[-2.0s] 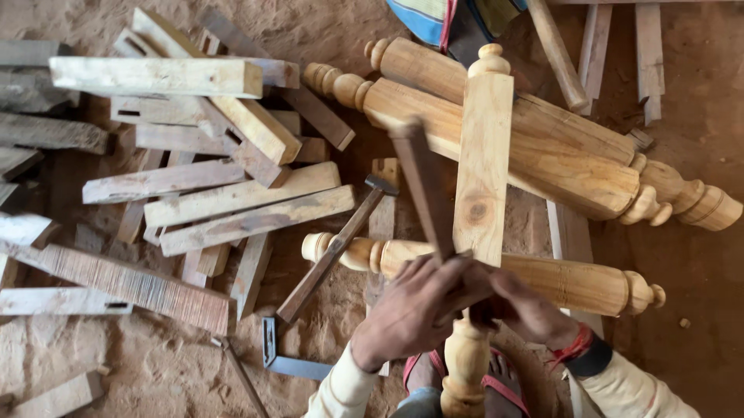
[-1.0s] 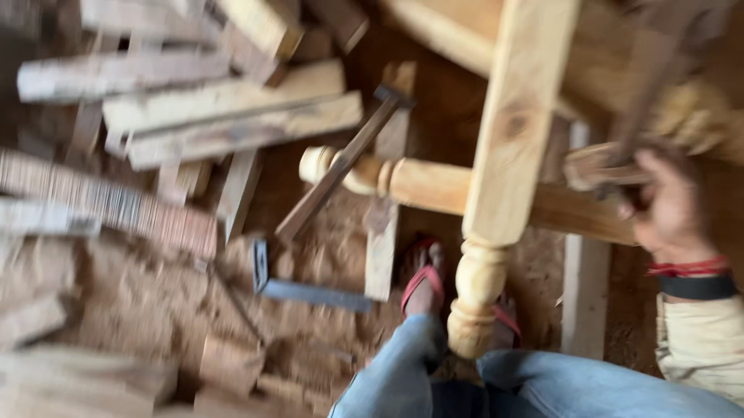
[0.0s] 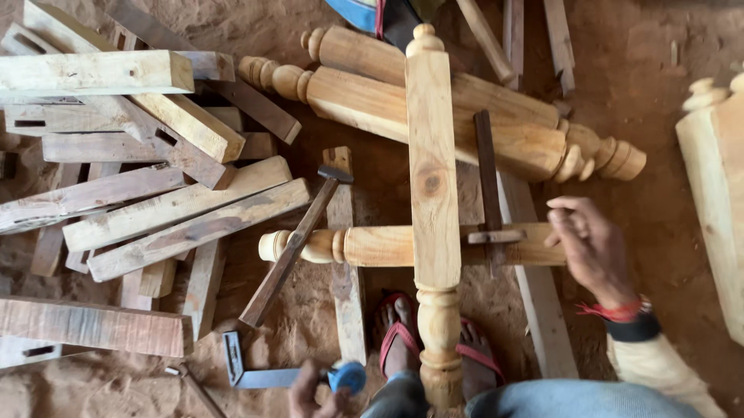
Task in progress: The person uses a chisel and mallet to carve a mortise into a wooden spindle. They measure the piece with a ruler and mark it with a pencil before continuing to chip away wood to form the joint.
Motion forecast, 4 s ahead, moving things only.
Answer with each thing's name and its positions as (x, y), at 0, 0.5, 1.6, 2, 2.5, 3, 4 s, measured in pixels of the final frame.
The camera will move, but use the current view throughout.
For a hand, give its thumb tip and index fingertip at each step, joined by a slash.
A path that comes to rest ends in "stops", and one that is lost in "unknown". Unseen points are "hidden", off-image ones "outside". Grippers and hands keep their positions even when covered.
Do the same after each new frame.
small tape measure: (345, 377) (414, 284) (370, 177) (383, 171) (397, 170) stops
thin gray pencil: (354, 345) (391, 251) (378, 168) (373, 141) (387, 142) (397, 144) (395, 144)
left hand: (346, 386)/(336, 372) (419, 302)/(403, 262) (379, 173)/(376, 173) (392, 165)/(387, 165) (403, 166)/(400, 162) (404, 167)/(409, 161) (403, 166)/(407, 159)
right hand: (544, 214)/(537, 198) (434, 298)/(416, 265) (515, 145)/(515, 146) (523, 161)/(524, 142) (518, 163)/(519, 158) stops

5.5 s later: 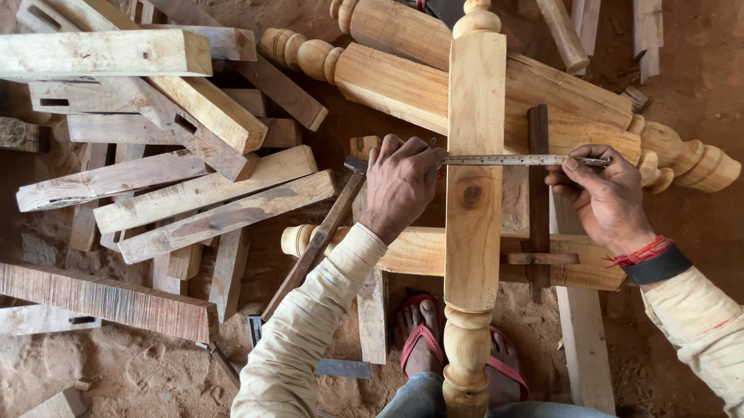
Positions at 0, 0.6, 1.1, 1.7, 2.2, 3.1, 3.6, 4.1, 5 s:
small tape measure: (437, 160) (438, 160) (437, 160) (436, 161) (437, 160) (437, 160) (438, 160) (439, 159) (398, 220)
left hand: (438, 162)/(444, 154) (436, 162)/(444, 154) (433, 163)/(441, 156) (434, 162)/(440, 155) (433, 162)/(441, 155) (433, 163)/(441, 154) (434, 162)/(440, 156) (432, 165)/(440, 154) (406, 229)/(393, 192)

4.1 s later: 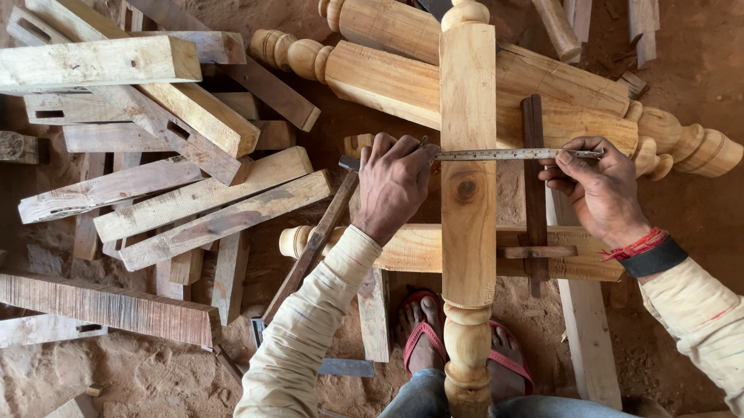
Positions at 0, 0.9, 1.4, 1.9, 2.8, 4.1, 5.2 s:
dark wooden marking gauge: (535, 204) (526, 192) (582, 157) (552, 159) (544, 174) (499, 170) (479, 149)
small tape measure: (432, 156) (394, 216) (375, 245) stops
hammer with wooden handle: (316, 238) (316, 238) (320, 221) (353, 247) (460, 268) (418, 200) (319, 238)
left hand: (428, 161)/(436, 150) (405, 226)/(391, 190) (335, 214)/(316, 194) (376, 258)/(374, 241) (445, 287)/(427, 245) (422, 219)/(410, 185) (417, 252)/(404, 200)
right hand: (567, 157)/(569, 149) (524, 176)/(513, 182) (577, 142)/(567, 145) (531, 146)/(538, 154) (529, 162)/(532, 168) (543, 182)/(519, 125) (533, 158)/(502, 152)

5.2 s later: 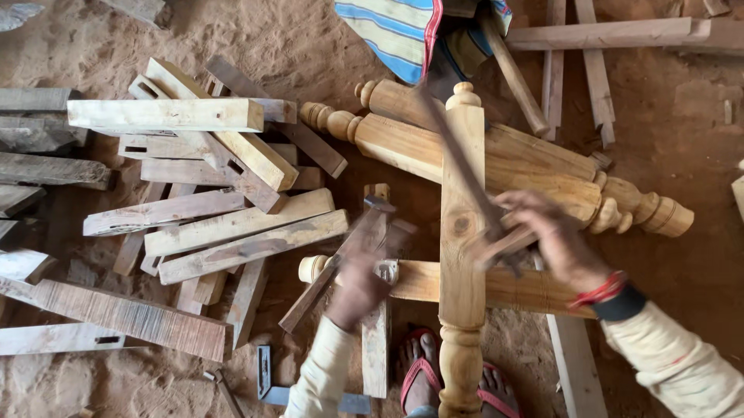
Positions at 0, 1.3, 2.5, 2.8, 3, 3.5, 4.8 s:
dark wooden marking gauge: (474, 195) (399, 204) (400, 189) (398, 194) (398, 220) (426, 201) (533, 193)
hammer with wooden handle: (332, 265) (332, 265) (332, 265) (332, 265) (332, 265) (332, 265) (412, 271)
left hand: (419, 282)/(410, 232) (452, 222)/(425, 183) (452, 208)/(425, 172) (450, 217)/(426, 181) (451, 238)/(428, 199) (454, 273)/(433, 215) (406, 299)/(411, 264)
right hand: (520, 207)/(495, 203) (450, 267)/(484, 216) (474, 244)/(481, 214) (481, 243)/(485, 214) (483, 243)/(485, 215) (495, 234)/(467, 236) (547, 164)/(547, 188)

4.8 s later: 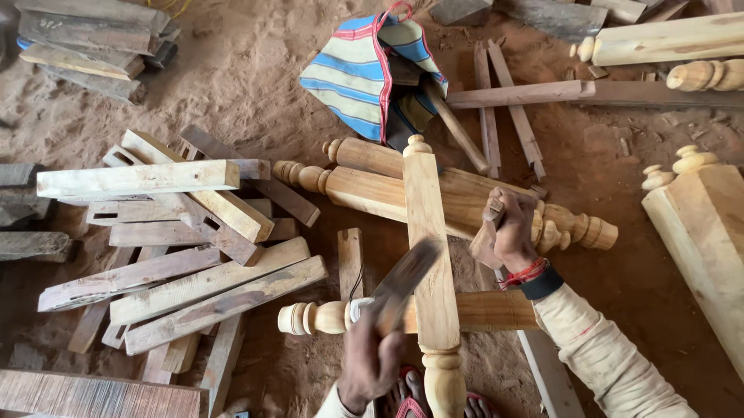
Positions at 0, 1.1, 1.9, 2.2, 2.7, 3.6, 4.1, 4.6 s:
dark wooden marking gauge: (491, 223) (488, 235) (535, 231) (549, 235) (546, 239) (507, 238) (500, 230) (494, 223)
hammer with wooden handle: (393, 302) (424, 289) (387, 288) (362, 285) (372, 292) (388, 305) (399, 314) (397, 314)
left hand: (390, 333)/(390, 299) (429, 319)/(414, 303) (394, 317)/(378, 291) (376, 310)/(366, 297) (380, 315)/(372, 307) (401, 329)/(388, 318) (411, 337)/(397, 310) (411, 337)/(395, 303)
right hand: (498, 196)/(502, 217) (495, 204)/(498, 223) (557, 191)/(554, 217) (575, 192)/(565, 223) (578, 190)/(564, 231) (526, 190)/(494, 190) (532, 187)/(495, 184) (487, 197)/(494, 181)

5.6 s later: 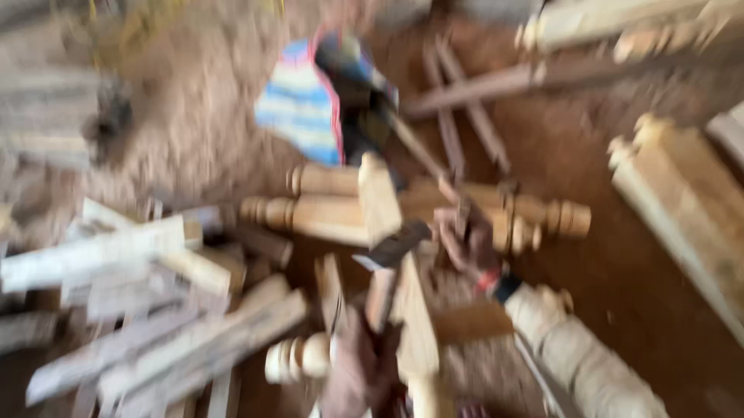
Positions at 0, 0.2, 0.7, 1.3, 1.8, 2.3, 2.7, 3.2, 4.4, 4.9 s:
dark wooden marking gauge: (460, 226) (475, 223) (502, 223) (315, 257) (349, 271) (341, 261) (352, 284) (354, 282) outside outside
hammer with wooden handle: (380, 296) (337, 293) (326, 332) (318, 330) stops
left hand: (399, 327)/(380, 299) (353, 316)/(332, 295) (340, 306)/(328, 286) (384, 277)/(369, 254) (399, 270)/(370, 250) (397, 267)/(365, 241) (406, 289)/(374, 260) (406, 279)/(373, 254) outside (390, 350)/(360, 306)
right hand: (444, 220)/(438, 214) (463, 211)/(460, 203) (535, 160)/(512, 151) (353, 237)/(348, 183) (435, 243)/(439, 222) (431, 253)/(425, 231) (431, 253)/(426, 232) (436, 248)/(434, 223) (473, 242)/(463, 227) (448, 288)/(442, 264)

